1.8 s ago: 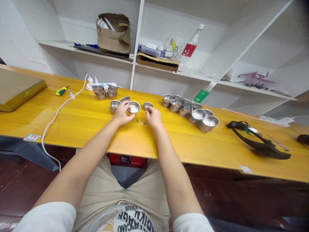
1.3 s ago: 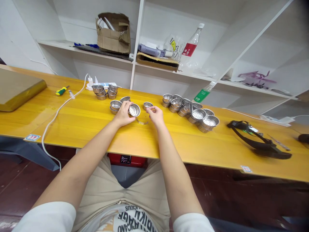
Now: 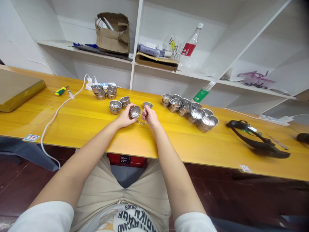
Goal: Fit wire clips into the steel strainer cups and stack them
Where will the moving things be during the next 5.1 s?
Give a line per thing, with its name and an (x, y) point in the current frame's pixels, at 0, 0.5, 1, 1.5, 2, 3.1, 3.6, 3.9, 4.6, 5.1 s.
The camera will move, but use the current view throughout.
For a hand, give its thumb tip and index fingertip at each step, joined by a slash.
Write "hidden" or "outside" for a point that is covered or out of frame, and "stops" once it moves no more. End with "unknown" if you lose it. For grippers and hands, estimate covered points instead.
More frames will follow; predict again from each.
perforated steel strainer cup: (135, 112) (135, 113) (135, 114) (134, 116) (133, 117) (133, 118) (132, 115) (131, 115) (155, 103) (146, 103)
curved wire clip: (142, 112) (142, 112) (139, 113) (138, 114) (136, 116) hidden hidden hidden hidden hidden
left hand: (137, 120)/(136, 106) (136, 120)/(137, 107) (137, 121)/(138, 108) (137, 117)/(138, 112) (135, 106)/(137, 116) (134, 106)/(135, 117) (131, 103)/(137, 113) (130, 103)/(135, 114) (137, 111)/(127, 115) (138, 116)/(128, 118)
right hand: (146, 101)/(147, 113) (142, 102)/(146, 114) (139, 105)/(144, 115) (137, 108)/(141, 118) (135, 110)/(139, 118) (131, 107)/(137, 118) (135, 110)/(138, 110) (133, 111)/(137, 112) (158, 101)/(161, 106) (151, 101)/(153, 102)

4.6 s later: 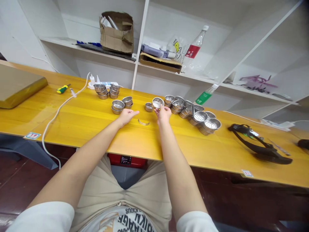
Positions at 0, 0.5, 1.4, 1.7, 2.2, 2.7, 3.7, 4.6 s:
perforated steel strainer cup: (158, 104) (149, 104) stops
perforated steel strainer cup: (127, 101) (127, 101) (131, 95) (132, 109) (132, 111) stops
curved wire clip: hidden hidden hidden hidden (139, 121) (139, 121) (146, 111) (142, 112)
left hand: (139, 111)/(129, 116) (140, 117)/(131, 118) (140, 116)/(132, 118) (128, 99)/(137, 109) (129, 99)/(133, 110) (128, 99)/(133, 110) (129, 99)/(133, 110) (133, 103)/(133, 109)
right hand: (161, 102)/(164, 107) (153, 102)/(155, 103) (132, 96)/(131, 100) (135, 109)/(137, 114) (143, 122)/(143, 121) (143, 123)/(142, 123) (145, 114)/(145, 111) (145, 102)/(146, 112)

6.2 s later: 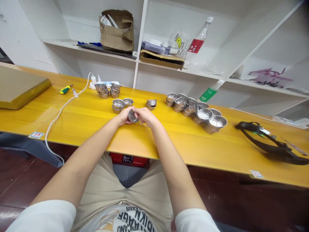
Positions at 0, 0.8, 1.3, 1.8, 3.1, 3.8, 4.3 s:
left hand: (135, 105)/(134, 114) (135, 106)/(134, 115) (134, 101)/(134, 112) (132, 101)/(137, 112) (135, 104)/(139, 108) stops
right hand: (131, 108)/(138, 115) (130, 108)/(137, 115) (133, 107)/(135, 111) (133, 110)/(138, 110) (141, 109)/(144, 111) stops

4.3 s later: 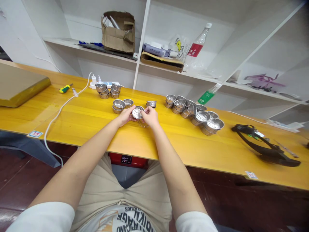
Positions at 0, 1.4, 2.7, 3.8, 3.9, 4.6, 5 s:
perforated steel strainer cup: (138, 113) (142, 107) hidden (153, 99) stops
perforated steel strainer cup: (119, 104) (119, 104) (119, 104) (134, 113) (134, 111) stops
curved wire clip: hidden hidden hidden hidden hidden (140, 122) (148, 113)
left hand: (136, 105)/(140, 110) (134, 104)/(130, 112) (138, 112)/(132, 118) (132, 100)/(139, 110) (132, 100)/(138, 110) (130, 100)/(135, 107) (130, 99)/(135, 107)
right hand: (140, 112)/(145, 112) (146, 107)/(149, 108) unknown

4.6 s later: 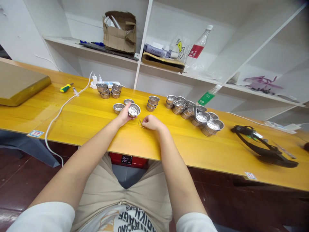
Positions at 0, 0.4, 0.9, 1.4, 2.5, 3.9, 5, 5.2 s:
perforated steel strainer cup: (134, 110) (133, 110) (134, 110) (135, 111) (137, 114) (134, 117) stops
curved wire clip: (141, 122) (149, 114) (147, 110) (148, 110) (145, 111) hidden hidden hidden
left hand: (131, 100)/(136, 107) (131, 99)/(136, 107) (133, 100)/(136, 108) (135, 102)/(136, 107) (139, 107)/(138, 109) (136, 105)/(134, 117) (134, 103)/(137, 113) (134, 103)/(137, 114)
right hand: (143, 125)/(144, 126) (148, 114)/(148, 115) (146, 108)/(149, 108) (148, 103)/(151, 111) (147, 102)/(149, 111) (133, 110)/(137, 116) (136, 111)/(139, 111) (135, 110)/(141, 111)

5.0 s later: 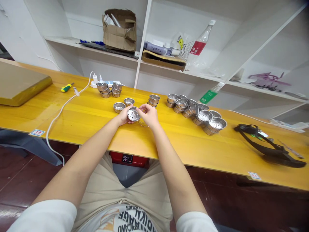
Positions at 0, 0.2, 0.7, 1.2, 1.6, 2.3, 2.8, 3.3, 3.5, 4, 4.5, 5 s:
right hand: (136, 110)/(139, 110) (135, 109)/(141, 110) (134, 109)/(140, 111) (135, 110)/(140, 110) (136, 109)/(141, 109) (136, 111)/(136, 112) (131, 114)/(134, 115) (132, 115)/(138, 109) (135, 115)/(140, 104) (135, 118)/(138, 108) (139, 117)/(139, 111) (141, 114)/(139, 113)

